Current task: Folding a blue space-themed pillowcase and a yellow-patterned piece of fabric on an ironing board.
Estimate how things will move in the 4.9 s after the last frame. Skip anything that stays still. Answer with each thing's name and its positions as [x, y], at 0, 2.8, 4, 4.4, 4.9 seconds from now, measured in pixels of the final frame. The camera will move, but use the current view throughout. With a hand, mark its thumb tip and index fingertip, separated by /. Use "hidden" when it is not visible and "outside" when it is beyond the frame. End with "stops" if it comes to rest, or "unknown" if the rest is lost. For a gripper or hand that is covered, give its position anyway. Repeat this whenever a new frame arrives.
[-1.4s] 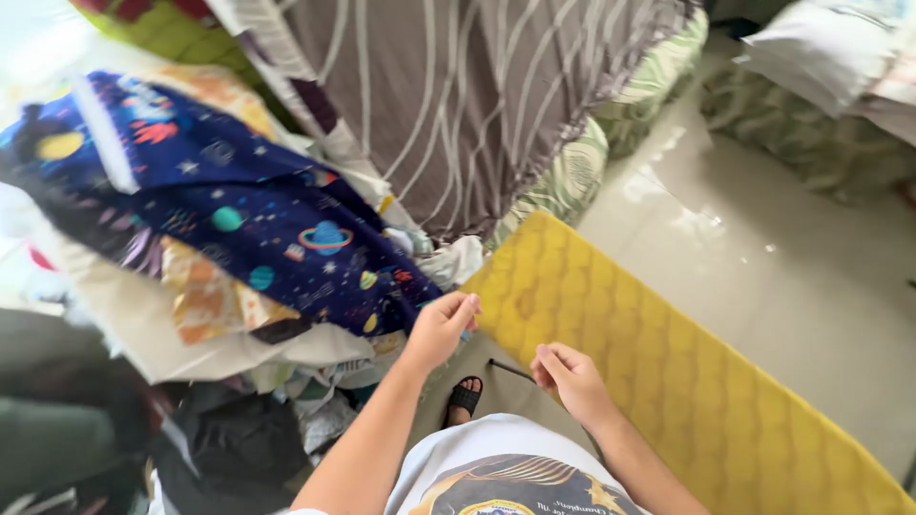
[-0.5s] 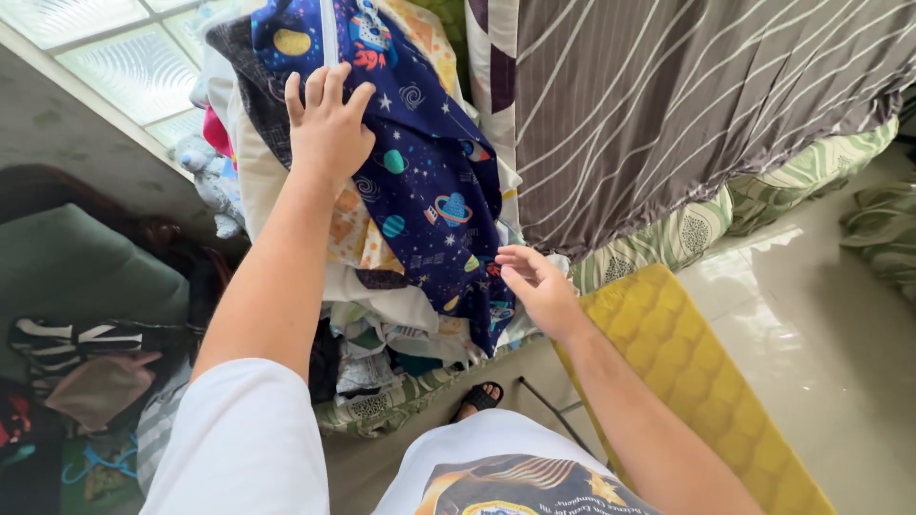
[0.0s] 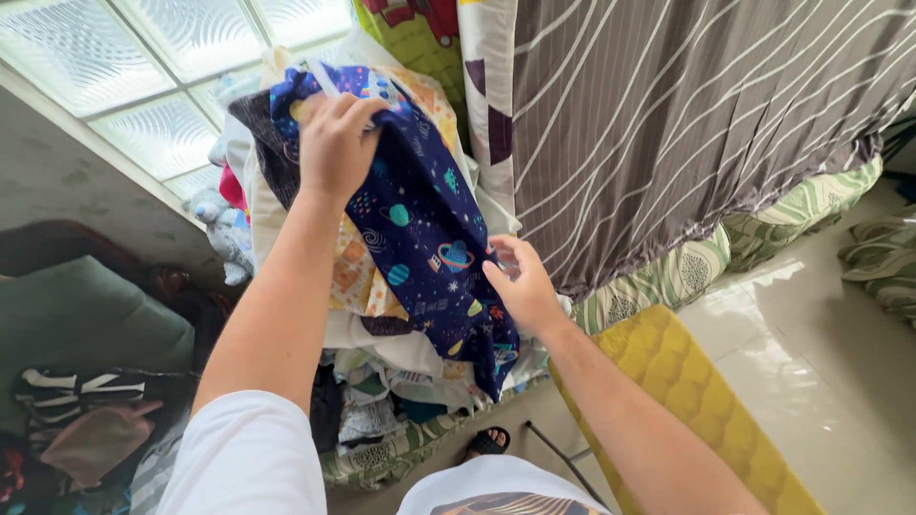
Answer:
blue space-themed pillowcase: [418, 207] hidden [659, 352] [664, 363] [663, 361]

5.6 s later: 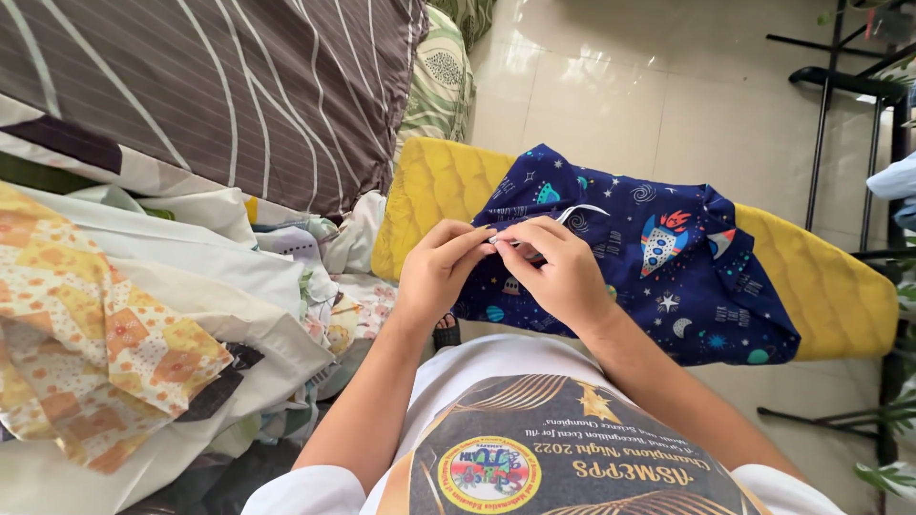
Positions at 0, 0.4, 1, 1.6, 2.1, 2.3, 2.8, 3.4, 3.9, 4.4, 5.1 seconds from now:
blue space-themed pillowcase: [623, 257] [623, 258] [626, 260] [582, 269] [575, 260] [610, 254] [591, 227] [591, 223] [597, 217] [568, 215] [584, 213]
left hand: [491, 250]/[489, 234] [489, 265]/[486, 250] [487, 264]/[485, 254] [352, 219]/[358, 220] [400, 261]/[353, 222] [492, 278]/[482, 227] [422, 179]/[413, 180] [514, 238]/[498, 201] [447, 195]/[419, 161] [551, 257]/[551, 219] [561, 219]/[562, 187]
right hand: [503, 246]/[502, 232] [500, 258]/[499, 249] [499, 260]/[500, 268] [586, 209]/[586, 216] [570, 228]/[570, 236] [503, 269]/[509, 270] [658, 239]/[693, 222] [729, 245]/[752, 250] [871, 209]/[878, 220] [748, 311]/[741, 321] [832, 244]/[824, 249]

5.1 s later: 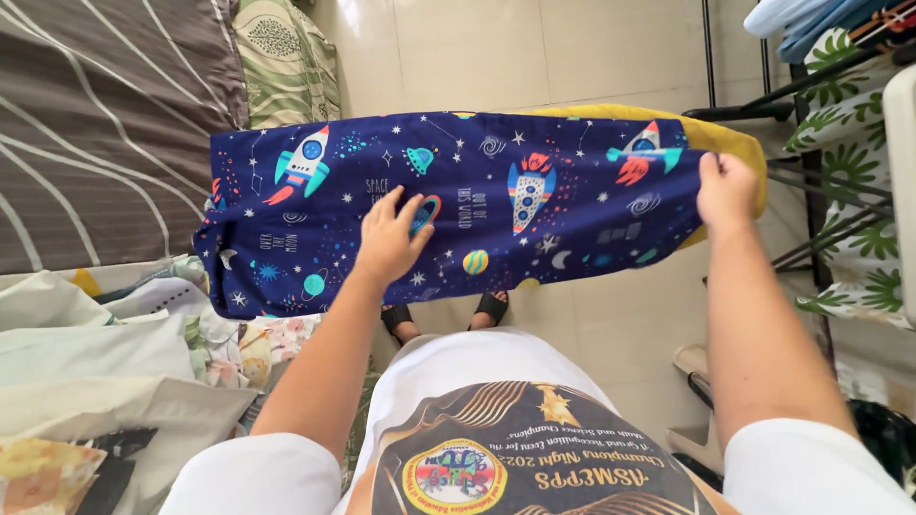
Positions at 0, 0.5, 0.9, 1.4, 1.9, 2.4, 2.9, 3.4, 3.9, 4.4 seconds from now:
blue space-themed pillowcase: [455, 207] [446, 216] [437, 217] [407, 219] [455, 204] [405, 218] [385, 236] [382, 238] [394, 235] [395, 236]
left hand: [428, 227]/[416, 194] [420, 273]/[402, 189] [432, 272]/[414, 196] [539, 268]/[521, 261] [609, 232]/[616, 221] [508, 256]/[500, 216] [426, 293]/[419, 273] [442, 314]/[432, 290] [349, 315]/[341, 316] [231, 267]/[227, 269]
right hand: [705, 155]/[703, 161] [671, 149]/[660, 158] [592, 157]/[595, 152] [518, 151]/[516, 129] [748, 90]/[728, 92] [616, 82]/[601, 95] [423, 117]/[422, 110] [514, 160]/[524, 149] [554, 139]/[553, 145] [559, 159]/[561, 153]

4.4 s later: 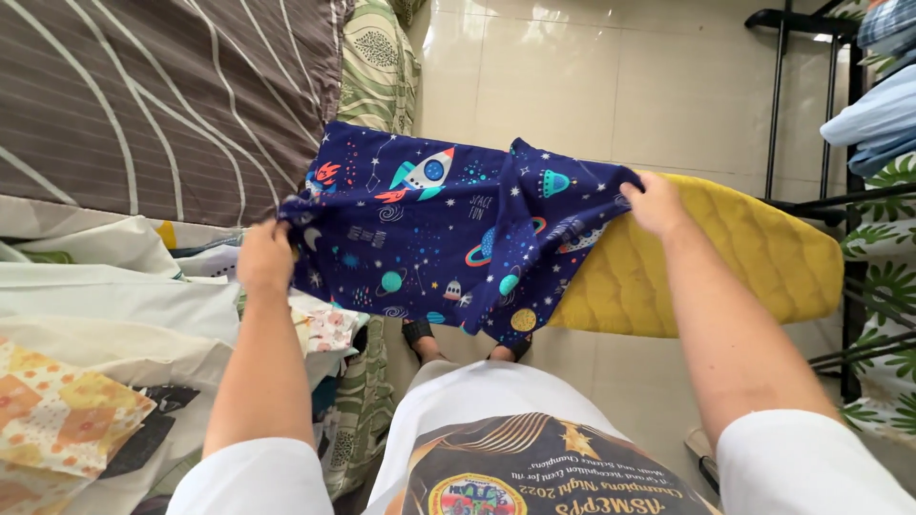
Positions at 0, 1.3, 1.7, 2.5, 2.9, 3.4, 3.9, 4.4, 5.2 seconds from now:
blue space-themed pillowcase: [451, 226] [489, 196] [487, 198] outside [471, 207] [480, 219] [480, 216] [467, 205] [456, 213]
left hand: [289, 224]/[284, 225] [489, 266]/[465, 309] [514, 281]/[511, 288] unknown
right hand: [625, 184]/[627, 178] [701, 163]/[690, 166] [696, 112]/[688, 119] outside [616, 265]/[605, 270] [594, 268]/[601, 296] [598, 187]/[594, 187] [559, 157]/[560, 157] [564, 215]/[572, 215]

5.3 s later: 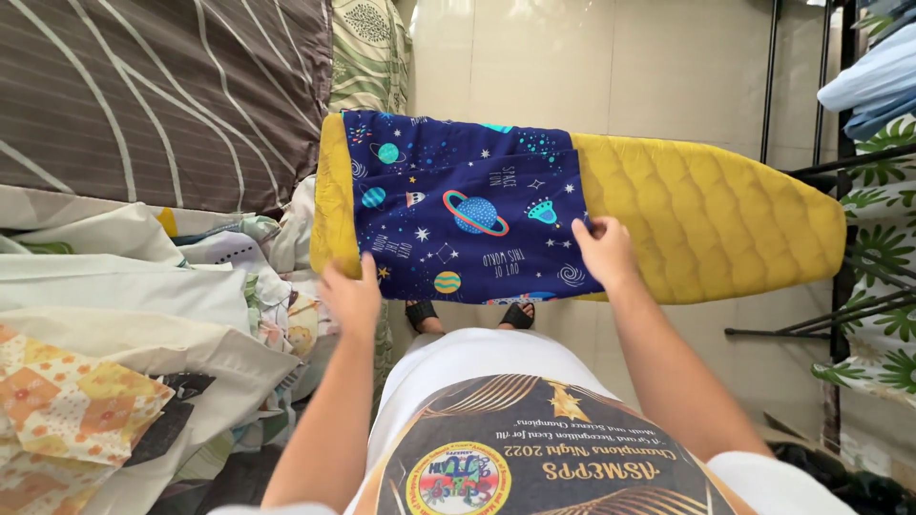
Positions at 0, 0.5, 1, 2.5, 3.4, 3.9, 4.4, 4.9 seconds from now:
blue space-themed pillowcase: [469, 210] [484, 223] [493, 97] [509, 216] [509, 211] [495, 208] [503, 218] [512, 156]
left hand: [371, 259]/[337, 260] [400, 286]/[404, 282] [346, 45]/[350, 56] [411, 206]/[393, 201] [405, 178]/[396, 180] [400, 138]/[379, 118] [428, 91]/[399, 114] [415, 92]/[404, 69]
right hand: [576, 223]/[591, 223] [587, 242]/[584, 246] [642, 42]/[638, 53] [617, 232]/[631, 232] [617, 187]/[624, 185] [610, 139]/[631, 129] [599, 122]/[614, 141] [621, 107]/[620, 94]

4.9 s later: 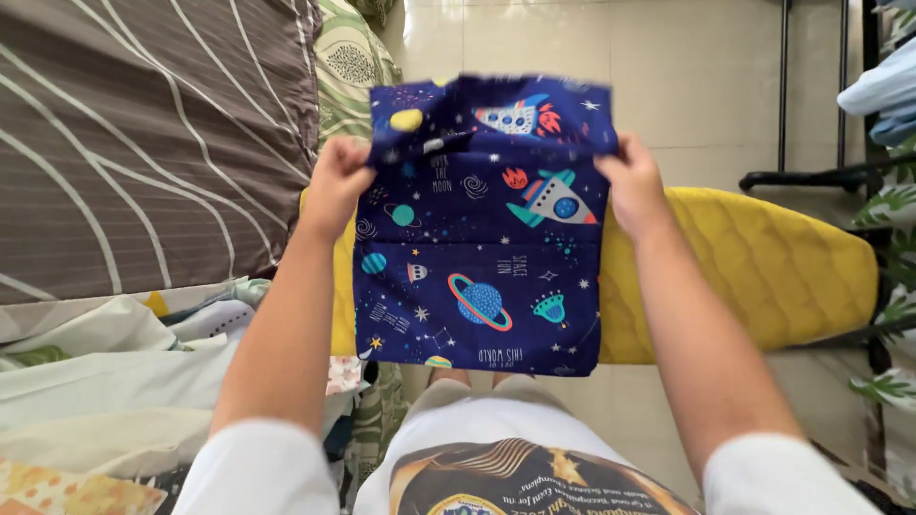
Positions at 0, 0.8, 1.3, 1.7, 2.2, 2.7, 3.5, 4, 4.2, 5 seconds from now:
blue space-themed pillowcase: [484, 229] [453, 313] [477, 309] [469, 307] [470, 322] [467, 257] [462, 280] [461, 270] [460, 271] [462, 264]
left hand: [372, 174]/[358, 152] [363, 261]/[355, 261] [348, 376]/[372, 356] [361, 266]/[334, 247] [349, 270]/[340, 257] [361, 243]/[343, 231] [334, 292]/[330, 280] [359, 349]/[355, 333] [360, 355]/[353, 339] [361, 275]/[348, 277]
right hand: [595, 165]/[592, 150] [547, 279]/[554, 286] [613, 352]/[598, 343] [583, 264]/[587, 264] [602, 270]/[605, 280] [593, 235]/[607, 234] [612, 271]/[613, 268] [571, 331]/[575, 317] [570, 335]/[578, 317] [571, 291]/[588, 282]

